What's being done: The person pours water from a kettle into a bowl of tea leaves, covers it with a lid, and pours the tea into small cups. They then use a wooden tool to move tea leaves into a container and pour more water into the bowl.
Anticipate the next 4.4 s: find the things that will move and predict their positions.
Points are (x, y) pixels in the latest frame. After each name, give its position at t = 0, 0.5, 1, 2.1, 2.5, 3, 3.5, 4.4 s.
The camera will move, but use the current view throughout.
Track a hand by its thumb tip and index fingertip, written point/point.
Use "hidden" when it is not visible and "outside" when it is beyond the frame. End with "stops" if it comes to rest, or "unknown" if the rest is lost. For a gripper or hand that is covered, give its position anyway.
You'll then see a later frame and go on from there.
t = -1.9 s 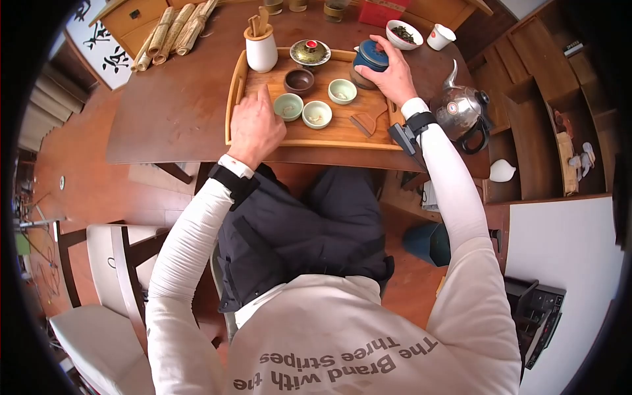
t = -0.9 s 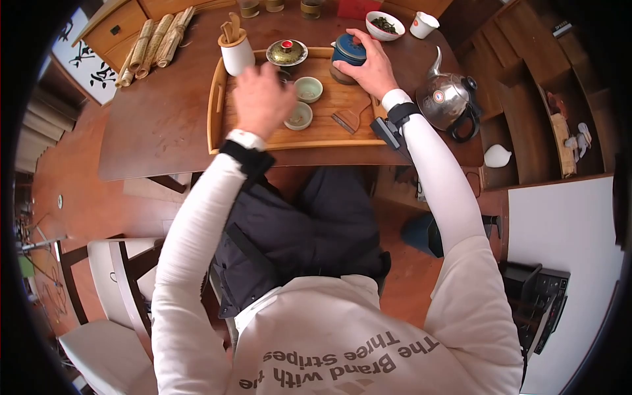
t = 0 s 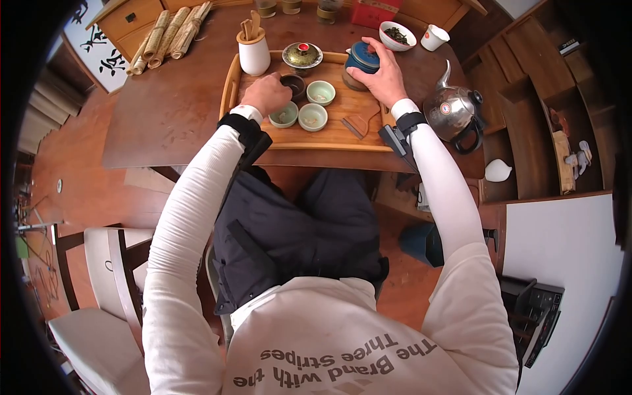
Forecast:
blue lidded teapot: (361, 64) (360, 64) (361, 63) (346, 76) (352, 70) (341, 71) (348, 65) (343, 75)
left hand: (285, 88)/(279, 81) (275, 83)/(259, 78) (228, 107)/(232, 83) (231, 127)/(227, 108) stops
right hand: (350, 70)/(364, 40) (350, 69)/(363, 39) (348, 72)/(363, 38) (345, 90)/(332, 51) (355, 86)/(334, 51) (354, 88)/(322, 61) (359, 82)/(327, 51) (345, 90)/(324, 53)

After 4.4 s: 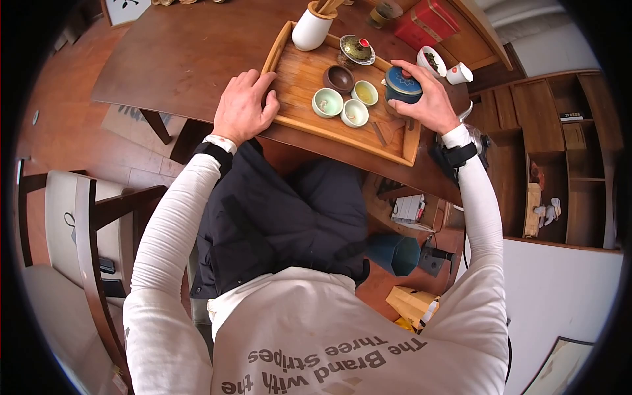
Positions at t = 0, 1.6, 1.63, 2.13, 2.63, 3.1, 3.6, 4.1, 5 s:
blue lidded teapot: (402, 87) (384, 56) (383, 57) (382, 65) (362, 84) (369, 81) (376, 76) (376, 80) (395, 100)
right hand: (397, 101)/(394, 61) (387, 74)/(366, 37) (386, 75)/(365, 38) (378, 83)/(371, 38) (369, 102)/(343, 65) (376, 100)/(346, 63) (385, 95)/(354, 56) (374, 99)/(361, 52) (400, 118)/(375, 82)

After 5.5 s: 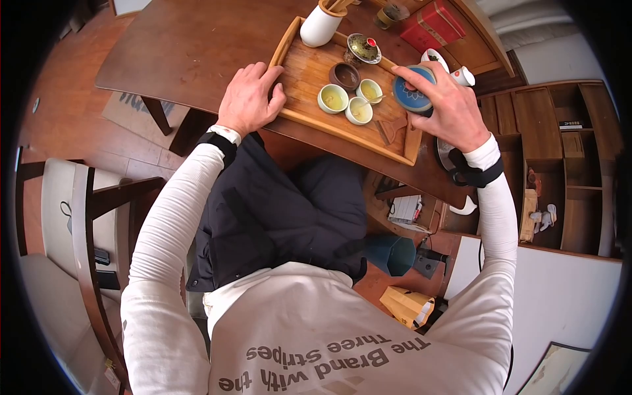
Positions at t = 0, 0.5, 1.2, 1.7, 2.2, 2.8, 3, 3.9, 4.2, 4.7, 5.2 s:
blue lidded teapot: (414, 91) (405, 97) (403, 95) (402, 83) (415, 77) (414, 82) (413, 80) (417, 84) stops
right hand: (420, 109)/(398, 70) (409, 113)/(388, 77) (402, 111)/(391, 70) (409, 101)/(392, 65) (418, 94)/(401, 57) (406, 84)/(425, 54) (406, 81)/(427, 56) (455, 116)/(454, 113) (412, 148)/(417, 143) (412, 152)/(415, 144) (438, 152)/(433, 151)

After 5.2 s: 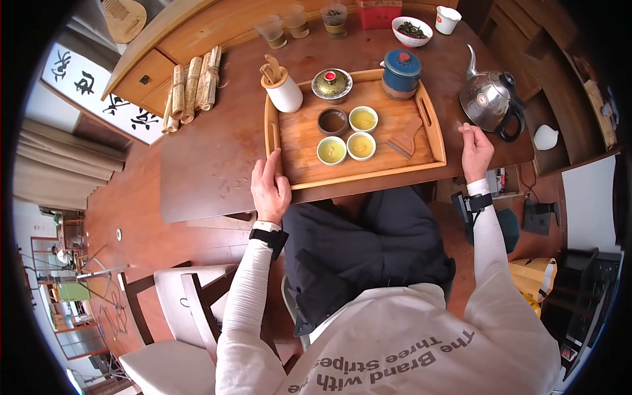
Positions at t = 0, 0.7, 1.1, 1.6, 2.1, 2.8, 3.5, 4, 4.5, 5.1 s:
bamboo tea tongs: hidden hidden (273, 70) (311, 134) (359, 224) (345, 157) (343, 152) (393, 135) (365, 143) (341, 158)
left hand: (277, 176)/(277, 150) (271, 81)/(253, 70) (273, 55)/(263, 55) (251, 127)/(254, 124) (331, 209)/(337, 211) (283, 168)/(268, 147) (282, 170)/(272, 152) stops
right hand: (465, 126)/(461, 126) (461, 128)/(459, 134) (461, 127)/(459, 135) (470, 130)/(468, 131) (380, 234)/(375, 217) (373, 157)/(361, 152) (364, 156)/(357, 147) (409, 149)/(405, 140) (388, 148)/(379, 139) (367, 146)/(351, 151)

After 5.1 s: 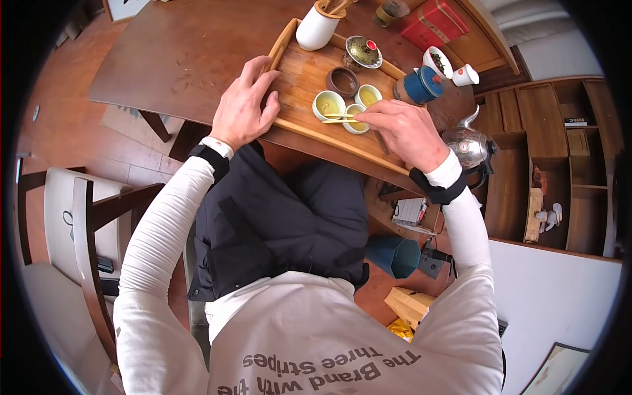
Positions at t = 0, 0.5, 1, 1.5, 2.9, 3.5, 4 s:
bamboo tea tongs: (348, 118) (346, 118) (352, 119) (355, 114) (376, 88) (371, 96) (345, 115)
pale green teacup: (329, 106) (328, 105) (329, 103) (329, 96) (353, 69) (343, 75) (324, 101)
left hand: (273, 94)/(277, 74) (273, 94)/(277, 73) (268, 64)/(266, 46) (238, 39)/(254, 43) (259, 68)/(262, 62) stops
right hand: (381, 122)/(362, 117) (370, 125)/(362, 115) (379, 128)/(371, 119) (385, 123)/(377, 119) (386, 105)/(376, 99) (393, 108)/(386, 97) (376, 123)/(366, 113)

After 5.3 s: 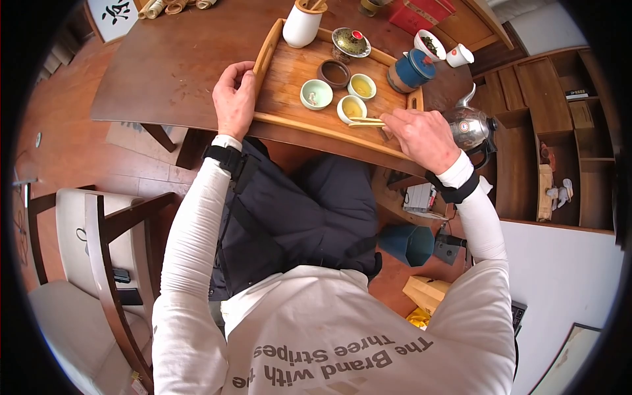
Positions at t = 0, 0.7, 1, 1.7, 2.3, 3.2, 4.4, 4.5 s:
bamboo tea tongs: (371, 122) (354, 80) (356, 77) (382, 69) (370, 124) (381, 98) (397, 122) (392, 130)
pale green teacup: (352, 110) (331, 68) (333, 66) (358, 52) (346, 113) stops
right hand: (392, 128)/(392, 124) (373, 88)/(372, 77) (370, 88)/(365, 83) (396, 89)/(383, 88) (391, 131)/(390, 122) (400, 106)/(400, 101) (415, 132)/(414, 126) (411, 140)/(412, 137)

